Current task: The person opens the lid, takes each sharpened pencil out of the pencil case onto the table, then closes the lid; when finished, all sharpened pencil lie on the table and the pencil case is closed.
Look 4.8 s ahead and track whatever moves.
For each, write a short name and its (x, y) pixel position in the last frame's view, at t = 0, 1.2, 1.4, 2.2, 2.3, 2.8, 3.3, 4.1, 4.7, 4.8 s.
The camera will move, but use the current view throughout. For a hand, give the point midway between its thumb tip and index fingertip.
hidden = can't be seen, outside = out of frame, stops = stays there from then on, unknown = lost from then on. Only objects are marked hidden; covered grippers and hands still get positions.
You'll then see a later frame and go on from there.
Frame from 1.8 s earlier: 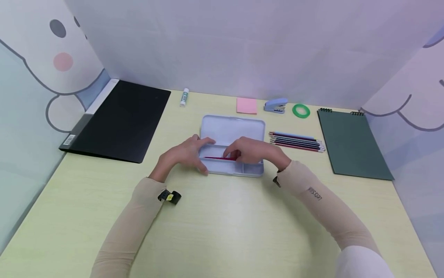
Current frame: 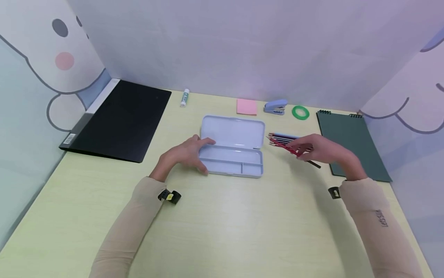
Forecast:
right hand: (295, 155) (303, 155) (303, 154) (305, 150) (306, 149) (299, 143) (271, 125) (265, 122) (259, 130) (258, 131)

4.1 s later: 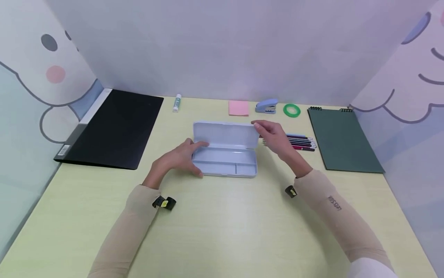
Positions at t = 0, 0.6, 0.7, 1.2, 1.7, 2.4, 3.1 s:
light blue plastic pencil case: (225, 151) (225, 153) (224, 153) (224, 156) (224, 159) stops
left hand: (204, 160) (202, 159) (199, 158) (181, 125) (214, 144) unknown
right hand: (255, 122) (249, 130) (249, 131) (247, 140) (237, 157) unknown

